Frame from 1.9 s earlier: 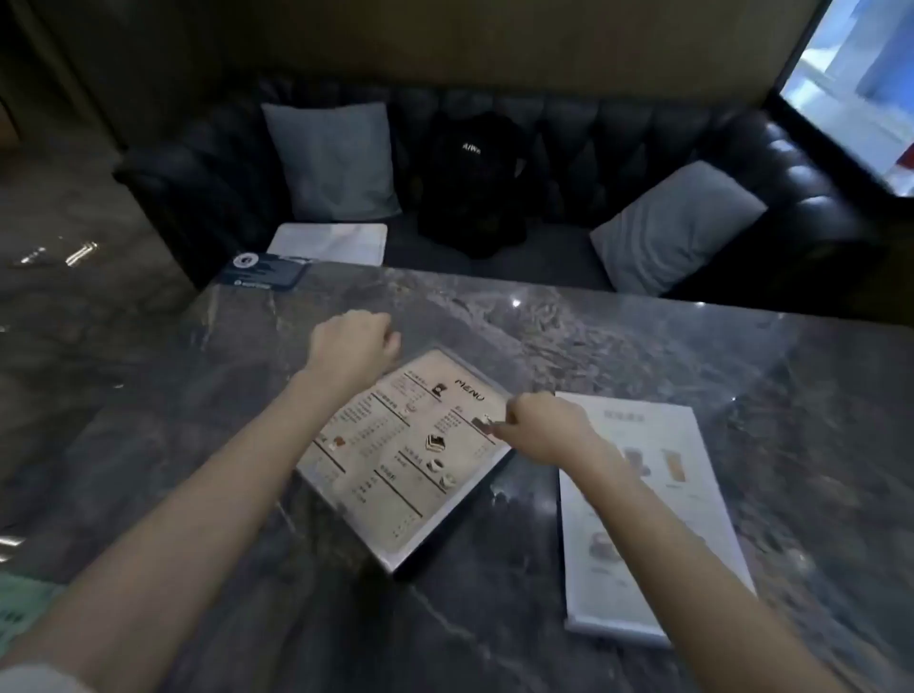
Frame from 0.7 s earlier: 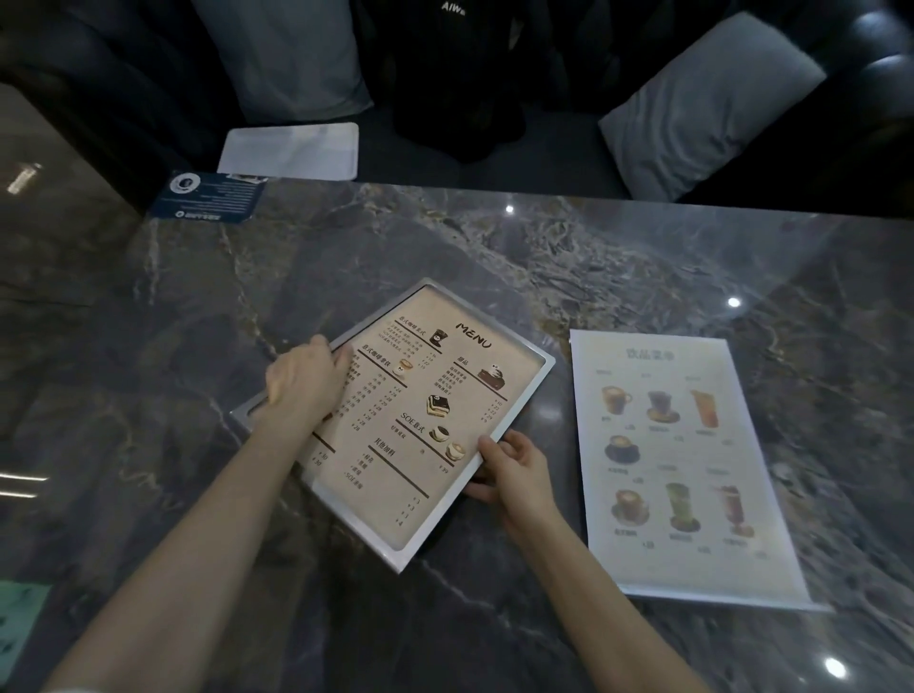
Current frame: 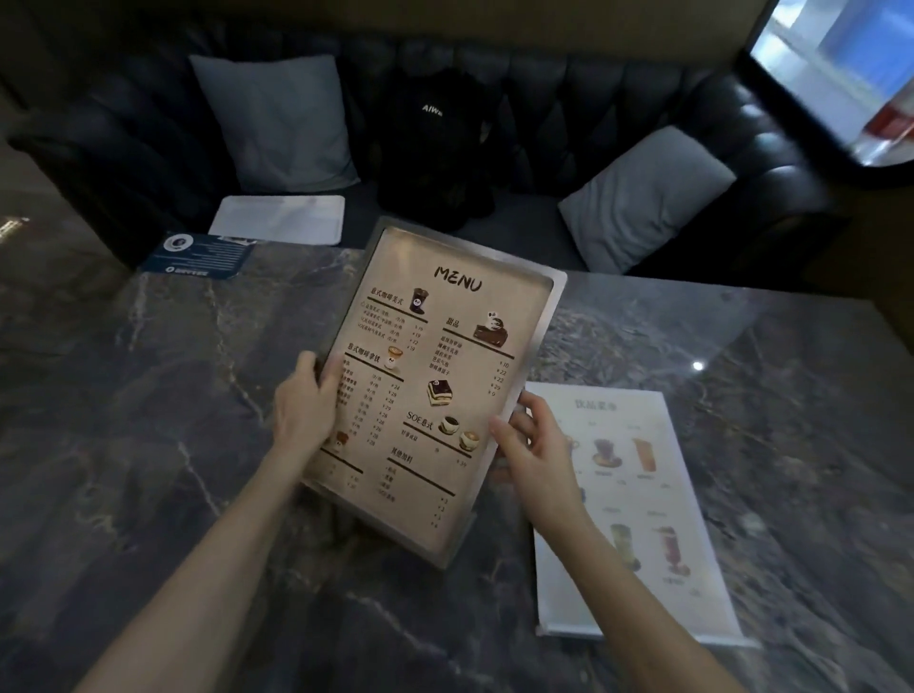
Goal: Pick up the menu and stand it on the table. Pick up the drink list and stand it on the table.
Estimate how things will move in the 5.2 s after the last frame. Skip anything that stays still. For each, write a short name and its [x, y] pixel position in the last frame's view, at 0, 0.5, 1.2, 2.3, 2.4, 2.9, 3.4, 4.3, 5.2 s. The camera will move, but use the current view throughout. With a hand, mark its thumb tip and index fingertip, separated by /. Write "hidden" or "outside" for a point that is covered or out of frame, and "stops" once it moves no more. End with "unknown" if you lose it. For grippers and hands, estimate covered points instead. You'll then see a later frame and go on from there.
brown framed menu stand: [426, 386] [435, 371] [426, 402] [417, 403] stops
white drink list stand: [626, 503] [626, 503] [626, 503] [626, 503] [626, 503] [600, 495] [629, 454] [750, 457] outside
left hand: [340, 353]/[329, 377] [352, 361]/[351, 386] [343, 381]/[350, 396] [554, 561]/[557, 505] [551, 548]/[545, 494] [548, 544]/[530, 515] [564, 505]/[560, 483] [785, 451]/[765, 418] outside
right hand: [494, 417]/[501, 391] [512, 427]/[516, 394] [500, 462]/[500, 432] [701, 556]/[703, 521] [705, 577]/[715, 534] [687, 590]/[707, 574] [706, 600]/[708, 556] [880, 614]/[865, 602] outside

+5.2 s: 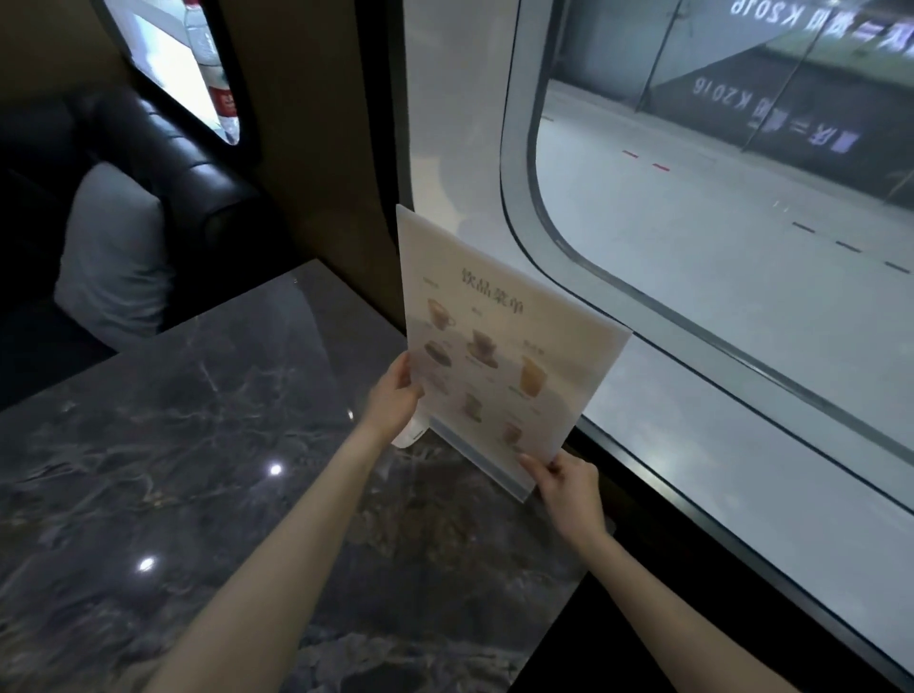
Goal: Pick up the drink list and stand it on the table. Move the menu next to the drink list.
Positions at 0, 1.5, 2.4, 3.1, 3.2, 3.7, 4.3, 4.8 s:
white drink list stand: [488, 369] [507, 364] stops
left hand: [422, 384]/[422, 348] [351, 475]/[350, 470] outside outside outside outside outside outside
right hand: [519, 453]/[522, 460] [503, 512]/[510, 525] outside outside outside outside outside outside

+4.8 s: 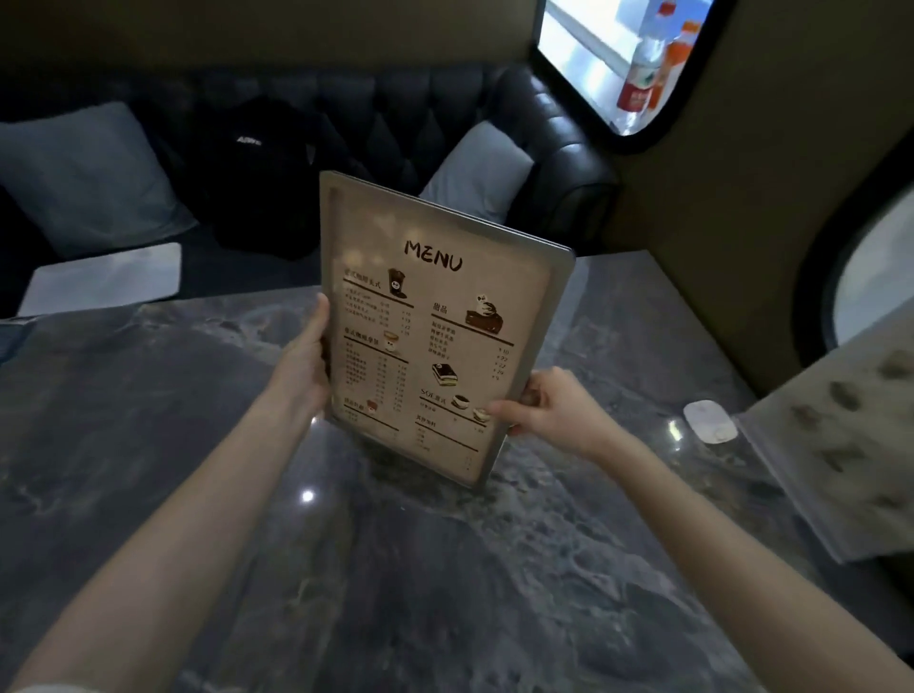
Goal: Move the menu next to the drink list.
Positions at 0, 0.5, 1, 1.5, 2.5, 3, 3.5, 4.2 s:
brown framed menu stand: [426, 343] [616, 293] [748, 272] [753, 269] [757, 276] [808, 267] [772, 276] [784, 269]
left hand: [328, 295]/[364, 308] [517, 242]/[530, 262] [662, 224]/[668, 246] [681, 219]/[688, 239] [682, 246]/[662, 247] [670, 312]/[683, 324] [669, 346]/[676, 352] [672, 344]/[670, 349]
right hand: [488, 408]/[483, 393] [649, 365]/[641, 354] [747, 343]/[741, 338] [736, 339]/[731, 335] [737, 345]/[735, 355] [866, 222]/[846, 220] [835, 236]/[839, 245] [847, 240]/[859, 247]

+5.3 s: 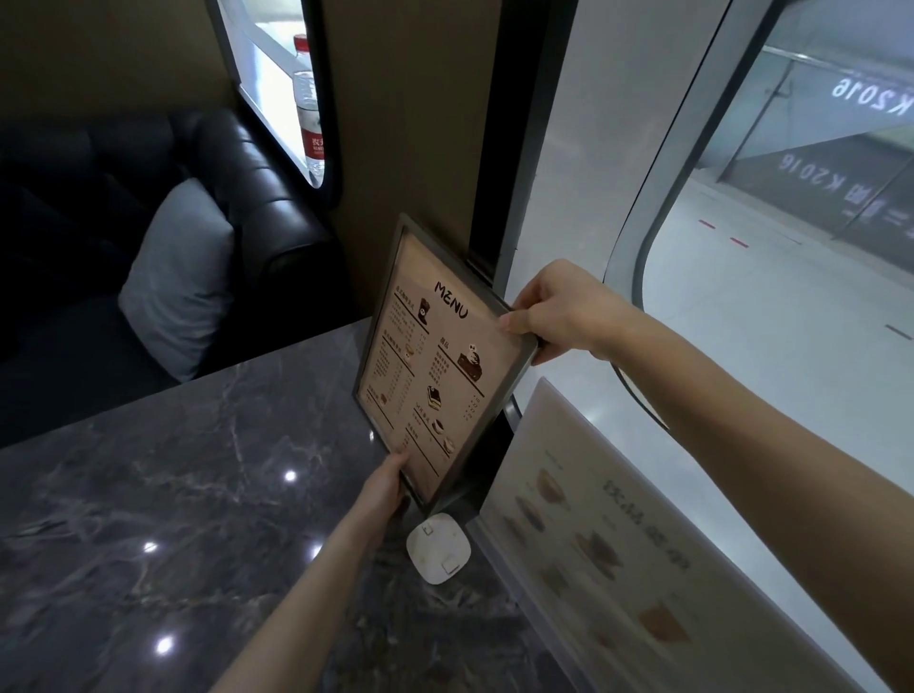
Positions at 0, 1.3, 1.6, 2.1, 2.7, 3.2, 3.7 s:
brown framed menu stand: [433, 372] [433, 378] [433, 392] stops
white drink list stand: [600, 560] [600, 560] [600, 560] [604, 561] [570, 548] [565, 537] [565, 540]
left hand: [409, 452]/[417, 451] [431, 510]/[441, 504] [501, 582]/[493, 536] [512, 604]/[495, 545] [486, 601]/[476, 543] [478, 596]/[471, 538] [472, 590]/[462, 537]
right hand: [491, 318]/[502, 325] [524, 329]/[540, 355] [595, 383]/[593, 424] [634, 411]/[638, 432] [597, 395]/[617, 412] [600, 383]/[616, 404] [589, 378]/[592, 371]

